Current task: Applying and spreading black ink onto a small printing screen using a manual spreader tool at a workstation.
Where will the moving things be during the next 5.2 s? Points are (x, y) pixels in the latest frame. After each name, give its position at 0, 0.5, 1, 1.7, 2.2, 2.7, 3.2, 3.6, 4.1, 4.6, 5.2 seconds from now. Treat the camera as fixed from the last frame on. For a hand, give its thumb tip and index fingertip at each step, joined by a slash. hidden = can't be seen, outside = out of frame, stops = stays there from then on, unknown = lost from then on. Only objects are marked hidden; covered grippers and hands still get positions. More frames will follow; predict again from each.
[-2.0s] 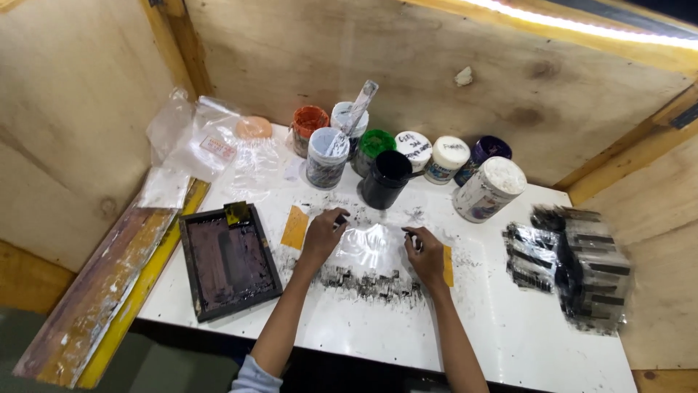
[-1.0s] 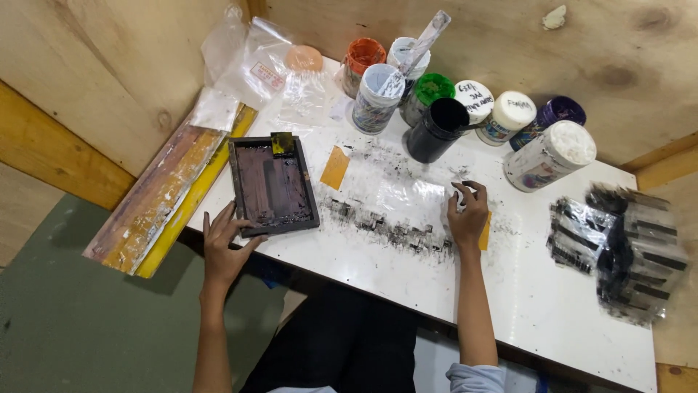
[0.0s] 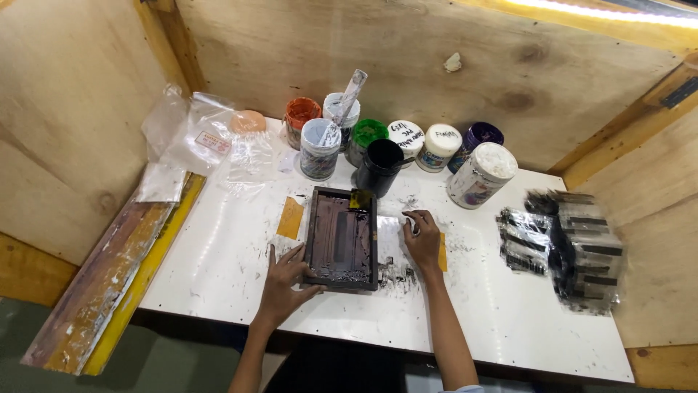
small black-framed printing screen: (342, 239) (379, 238) (382, 238) (396, 231) (400, 231) (371, 247) (397, 231) (373, 242) (335, 245) stops
small ink-stained yellow squeegee: (360, 200) (393, 201) (394, 202) (407, 193) (411, 192) (379, 202) (408, 190) (383, 202) (351, 207) stops
left hand: (325, 289)/(312, 279) (366, 285)/(352, 275) (369, 283)/(359, 272) (353, 269)/(337, 231) (357, 280)/(348, 248) (328, 289)/(324, 257) (327, 250)/(335, 235) (310, 216)/(315, 204) (300, 207)/(302, 203) stops
right hand: (406, 221)/(405, 212) (410, 216)/(416, 203) (408, 226)/(416, 201) (419, 226)/(435, 195) (423, 225)/(442, 196) (397, 235)/(406, 200) (420, 230)/(439, 197) (397, 233)/(405, 201) (366, 236)/(362, 202) (361, 240)/(356, 207) (355, 229)/(356, 203)

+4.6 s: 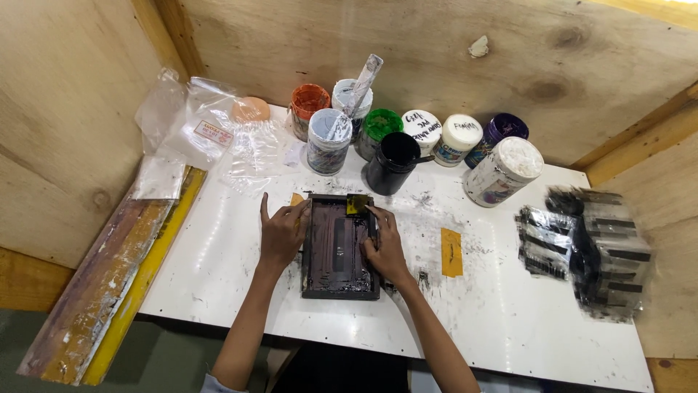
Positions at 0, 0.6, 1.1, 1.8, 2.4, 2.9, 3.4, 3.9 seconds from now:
small ink-stained yellow squeegee: (357, 204) (355, 207) (352, 210) (342, 215) (340, 216) (336, 219) (335, 240) (334, 266)
left hand: (309, 210)/(310, 202) (307, 209)/(306, 203) (323, 218)/(320, 202) (324, 218)/(320, 201) (320, 216)/(320, 202) stops
right hand: (371, 242)/(367, 207) (365, 231)/(366, 203) (363, 214)/(358, 200) (346, 217)/(343, 212) (341, 223)/(340, 213) (345, 229)/(340, 219) (348, 253)/(338, 242) (351, 281)/(338, 265)

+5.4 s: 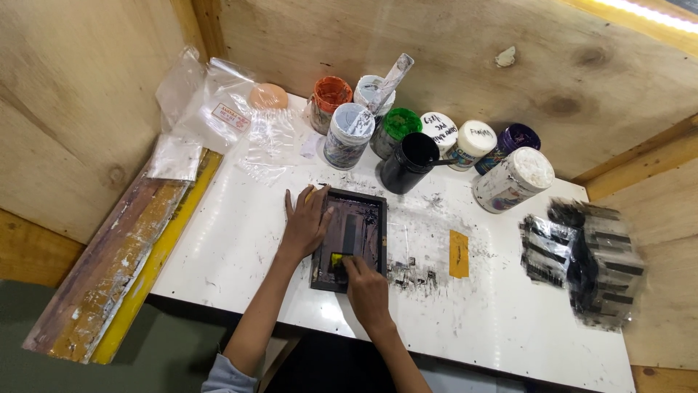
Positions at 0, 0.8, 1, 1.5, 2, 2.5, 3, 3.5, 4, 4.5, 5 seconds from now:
small black-framed printing screen: (350, 241) (350, 241) (350, 241) (350, 241) (350, 241) (350, 241) (350, 241) (350, 241) (350, 241) (349, 244) (336, 223)
small ink-stained yellow squeegee: (338, 262) (348, 214) (346, 234) (342, 270) (356, 213) (342, 257) (349, 254) (348, 220) (343, 273) (398, 225) (408, 224)
left hand: (331, 210)/(330, 187) (332, 207)/(331, 188) (332, 207)/(331, 188) (332, 210)/(330, 188) (332, 208)/(331, 188) (330, 207)/(331, 188) (332, 209)/(331, 189) (331, 208)/(331, 188) (332, 210)/(329, 188) (324, 216)/(315, 182) (302, 202)/(285, 174)
right hand: (356, 275)/(344, 259) (361, 224)/(353, 210) (359, 248)/(350, 236) (355, 275)/(350, 266) (364, 218)/(358, 210) (360, 271)/(346, 257) (367, 258)/(357, 249) (361, 229)/(352, 219) (365, 284)/(350, 272) (402, 228)/(399, 227) (413, 227)/(409, 221)

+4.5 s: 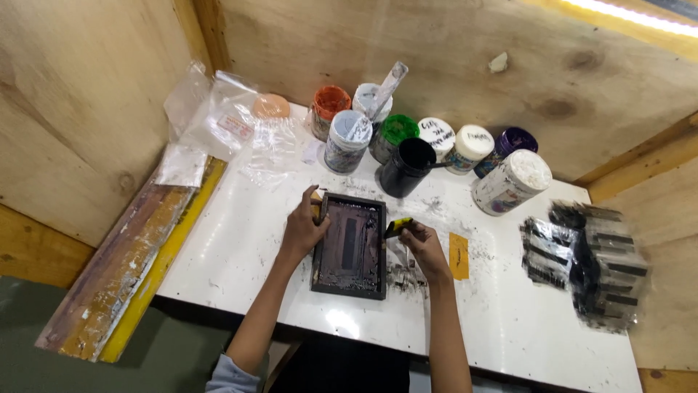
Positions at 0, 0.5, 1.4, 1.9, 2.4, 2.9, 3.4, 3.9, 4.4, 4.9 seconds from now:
small black-framed printing screen: (350, 246) (335, 225) (374, 253) (374, 248) (346, 226) (374, 248) (373, 247) stops
small ink-stained yellow squeegee: (398, 227) (408, 226) (437, 232) (426, 231) (465, 232) (471, 231) (466, 228) (454, 225) (397, 219) (372, 220)
left hand: (325, 218)/(316, 186) (304, 204)/(287, 178) (347, 224)/(346, 196) (348, 220)/(344, 192) (312, 211)/(299, 186) (349, 221)/(352, 193) (346, 219)/(348, 194) (345, 218)/(347, 193) (351, 215)/(346, 190) (379, 282)/(353, 236)
right hand: (402, 229)/(399, 229) (413, 229)/(409, 222) (440, 233)/(437, 226) (429, 233)/(427, 230) (459, 238)/(466, 226) (466, 240)/(471, 226) (469, 242)/(467, 224) (455, 231)/(455, 222) (399, 222)/(403, 218) (378, 221)/(375, 217)

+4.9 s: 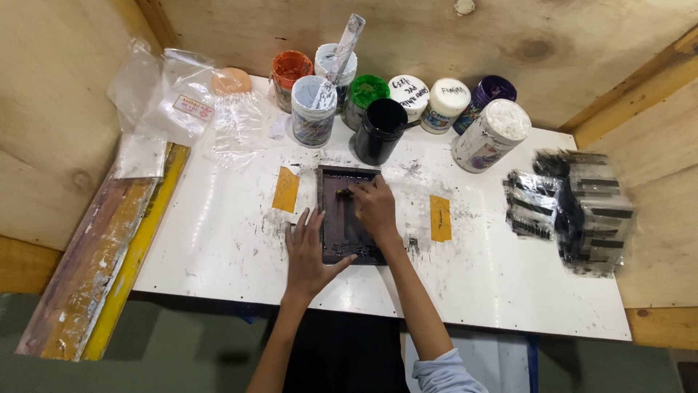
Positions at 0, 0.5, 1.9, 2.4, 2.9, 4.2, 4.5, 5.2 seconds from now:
small ink-stained yellow squeegee: (347, 193) (341, 204) (339, 208) (338, 239) (339, 232) (345, 233) (350, 243) (343, 204)
right hand: (354, 193)/(350, 190) (353, 206)/(345, 202) (351, 212)/(342, 206) (351, 241)/(342, 235) (348, 232)/(339, 228) (359, 239)/(348, 232) (360, 236)/(353, 231) (353, 209)/(346, 200)

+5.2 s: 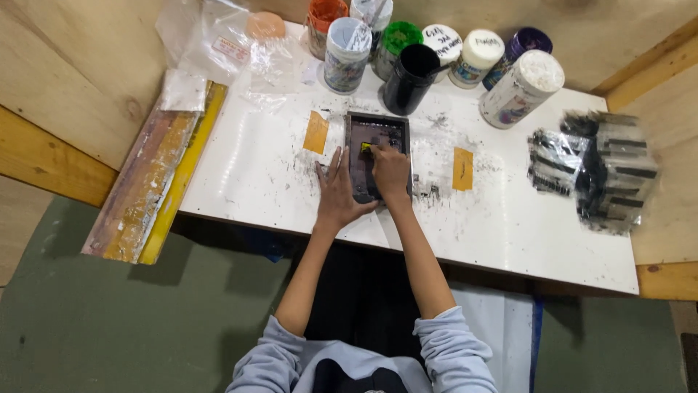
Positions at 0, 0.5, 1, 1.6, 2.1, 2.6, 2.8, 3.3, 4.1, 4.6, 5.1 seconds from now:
small black-framed printing screen: (378, 157) (378, 157) (378, 157) (378, 157) (378, 157) (378, 157) (378, 157) (376, 159) (305, 142) (405, 158) (409, 158)
small ink-stained yellow squeegee: (368, 150) (365, 167) (365, 175) (374, 156) (366, 139) (362, 175) (361, 186) (420, 131) (435, 128) (471, 131) (425, 130)
left hand: (378, 203)/(347, 147) (376, 203)/(348, 149) (377, 202)/(349, 148) (382, 203)/(348, 147) (380, 203)/(347, 146) (375, 200)/(344, 146) (375, 201)/(343, 146) (378, 205)/(355, 181) (308, 197)/(287, 196) (404, 201)/(383, 193) (409, 202)/(389, 193)
right hand: (377, 155)/(371, 146) (378, 171)/(370, 165) (378, 179)/(371, 171) (384, 160)/(377, 153) (378, 140)/(370, 134) (378, 179)/(367, 172) (375, 192)/(365, 185) (425, 135)/(427, 128) (440, 130)/(440, 124) (470, 141)/(479, 132) (431, 134)/(433, 126)

